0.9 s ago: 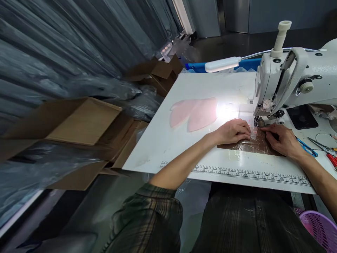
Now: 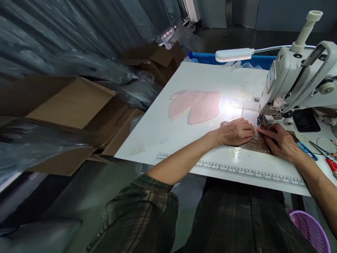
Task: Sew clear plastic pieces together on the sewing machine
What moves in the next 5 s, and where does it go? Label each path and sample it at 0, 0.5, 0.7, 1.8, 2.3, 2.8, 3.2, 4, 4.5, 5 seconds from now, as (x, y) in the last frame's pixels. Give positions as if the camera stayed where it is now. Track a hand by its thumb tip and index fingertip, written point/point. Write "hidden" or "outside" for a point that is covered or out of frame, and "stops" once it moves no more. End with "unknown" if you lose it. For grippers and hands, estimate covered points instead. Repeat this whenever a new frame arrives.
translucent plastic piece: (252, 126) (251, 122) (251, 121) (249, 114) (249, 110) (246, 83) (243, 81) hidden hidden hidden
left hand: (253, 135)/(251, 139) (250, 137)/(254, 136) (250, 138)/(253, 134) (252, 137)/(256, 124) (252, 128)/(256, 118) (253, 82)/(245, 93) (249, 80)/(247, 75) (234, 95)/(234, 98) (232, 93)/(230, 85) (208, 108)/(203, 112)
right hand: (265, 136)/(256, 130) (262, 134)/(255, 127) (262, 135)/(255, 127) (272, 121)/(271, 131) (271, 128)/(271, 127) (270, 130)/(266, 130) (270, 130)/(264, 127) (269, 129)/(265, 123) (269, 130)/(265, 124) (270, 132)/(266, 126)

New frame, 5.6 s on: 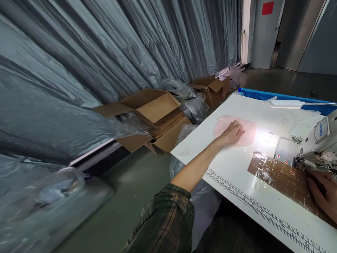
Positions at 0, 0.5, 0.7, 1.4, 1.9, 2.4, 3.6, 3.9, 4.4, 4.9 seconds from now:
translucent plastic piece: (243, 133) (290, 186) (286, 177) (290, 173) (302, 178) (301, 180) (276, 175) (271, 171) (274, 170) (273, 170)
left hand: (242, 131)/(239, 134) (291, 185)/(284, 186) (276, 160)/(273, 161) (272, 155)/(271, 151) (271, 130)/(273, 125) (275, 134)/(277, 134) (276, 173)/(277, 156) (267, 164)/(271, 150) (271, 161)/(270, 147) (267, 163)/(270, 148)
right hand: (308, 179)/(303, 171) (308, 177)/(301, 171) (309, 176)/(306, 183) (305, 182)/(305, 176) (314, 179)/(319, 183) (312, 182)/(320, 183) (290, 169)/(283, 167) (290, 183)/(281, 173) (299, 176)/(288, 167) (293, 181)/(283, 168)

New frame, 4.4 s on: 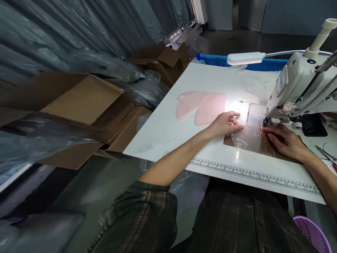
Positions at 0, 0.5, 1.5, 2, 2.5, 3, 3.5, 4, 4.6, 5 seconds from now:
translucent plastic piece: (247, 136) (246, 136) (247, 137) (250, 137) (253, 138) stops
left hand: (243, 129)/(241, 116) (240, 131)/(242, 117) (241, 131)/(241, 117) (249, 126)/(249, 125) (258, 132)/(259, 128) (260, 134)/(263, 126) stops
right hand: (267, 135)/(259, 130) (263, 141)/(254, 132) (267, 144)/(257, 141) (265, 146)/(256, 142) (267, 141)/(259, 136) stops

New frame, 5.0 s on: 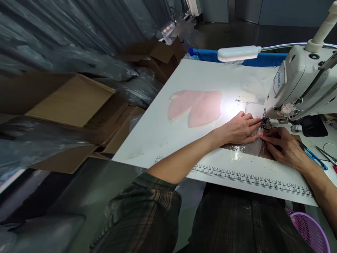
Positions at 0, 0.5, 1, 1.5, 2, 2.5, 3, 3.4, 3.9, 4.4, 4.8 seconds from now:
translucent plastic piece: (252, 142) (253, 142) (253, 141) (254, 140) (254, 136) (257, 131) (255, 133) (256, 131) (255, 128) (254, 129) (255, 126)
left hand: (260, 135)/(260, 125) (259, 135)/(260, 125) (258, 139)/(255, 137) (258, 138)/(258, 129) (259, 131)/(257, 121) (255, 128)/(255, 124) (255, 143)/(257, 143) (255, 139)/(257, 139) (260, 137)/(259, 136) (258, 138)/(256, 140) (254, 144)/(255, 143)
right hand: (266, 142)/(257, 139) (266, 142)/(257, 138) (266, 142)/(258, 137) (266, 142)/(258, 135) (266, 142)/(258, 132) (274, 135)/(266, 131) (267, 141)/(259, 133) (270, 138)/(262, 133) (264, 138)/(260, 137) (266, 140)/(260, 131) (266, 141)/(257, 135)

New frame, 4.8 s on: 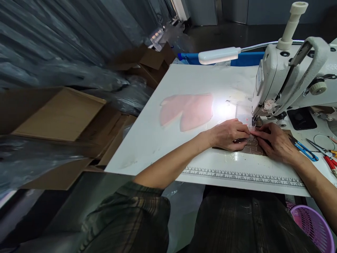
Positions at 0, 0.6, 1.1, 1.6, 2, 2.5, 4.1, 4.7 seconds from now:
translucent plastic piece: (246, 124) (245, 119) (244, 117) (244, 112) (244, 111) (245, 107) (229, 92) (233, 80)
left hand: (246, 141)/(248, 141) (246, 141)/(248, 135) (246, 140)/(248, 131) (247, 138)/(250, 125) (248, 137)/(250, 124) (246, 118)/(249, 105) (231, 106)/(235, 92) (234, 72)/(234, 81)

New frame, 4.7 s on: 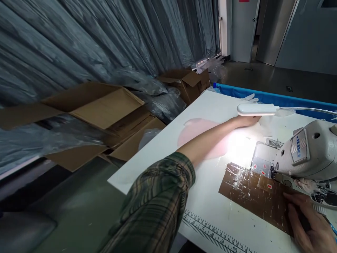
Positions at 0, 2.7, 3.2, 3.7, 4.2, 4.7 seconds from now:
translucent plastic piece: hidden (250, 235) outside (273, 215) (274, 217) (276, 202)
left hand: (262, 114)/(259, 120) (254, 237)/(252, 233) (250, 228)/(249, 237) (245, 134)/(243, 138) (251, 128)/(251, 123) (260, 203)/(259, 191)

